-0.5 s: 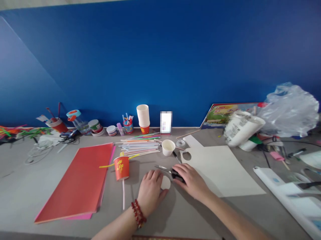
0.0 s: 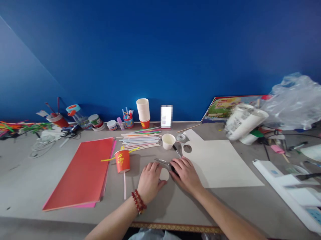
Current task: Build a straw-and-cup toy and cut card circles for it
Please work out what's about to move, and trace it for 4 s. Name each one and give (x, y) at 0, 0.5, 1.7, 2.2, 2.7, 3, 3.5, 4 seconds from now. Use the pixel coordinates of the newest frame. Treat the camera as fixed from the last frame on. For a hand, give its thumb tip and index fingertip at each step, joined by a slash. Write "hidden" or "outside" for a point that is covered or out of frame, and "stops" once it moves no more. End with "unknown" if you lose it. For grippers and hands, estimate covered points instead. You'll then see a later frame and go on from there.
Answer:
black-handled scissors: (170, 166) (171, 167) (174, 165) (174, 165) (172, 166) (170, 166) (178, 161) (205, 167)
white card sheet with a round hole: (220, 163) (220, 163) (213, 179) (212, 192) (217, 200) (216, 199) (214, 195) (216, 191)
white card circle: (164, 175) (158, 176) (152, 176) stops
left hand: (164, 181)/(164, 168) (155, 174)/(160, 170) (180, 173)/(179, 174) (181, 174)/(178, 173) (182, 184)/(180, 184) (181, 184)/(180, 183) (181, 179)/(179, 180) (181, 172)/(185, 170)
right hand: (171, 170)/(168, 164) (171, 171)/(169, 166) (187, 185)/(182, 184) (188, 164)/(180, 159) (177, 170)/(178, 167) (176, 168)/(175, 165) (184, 165)/(182, 161) (207, 171)/(207, 165)

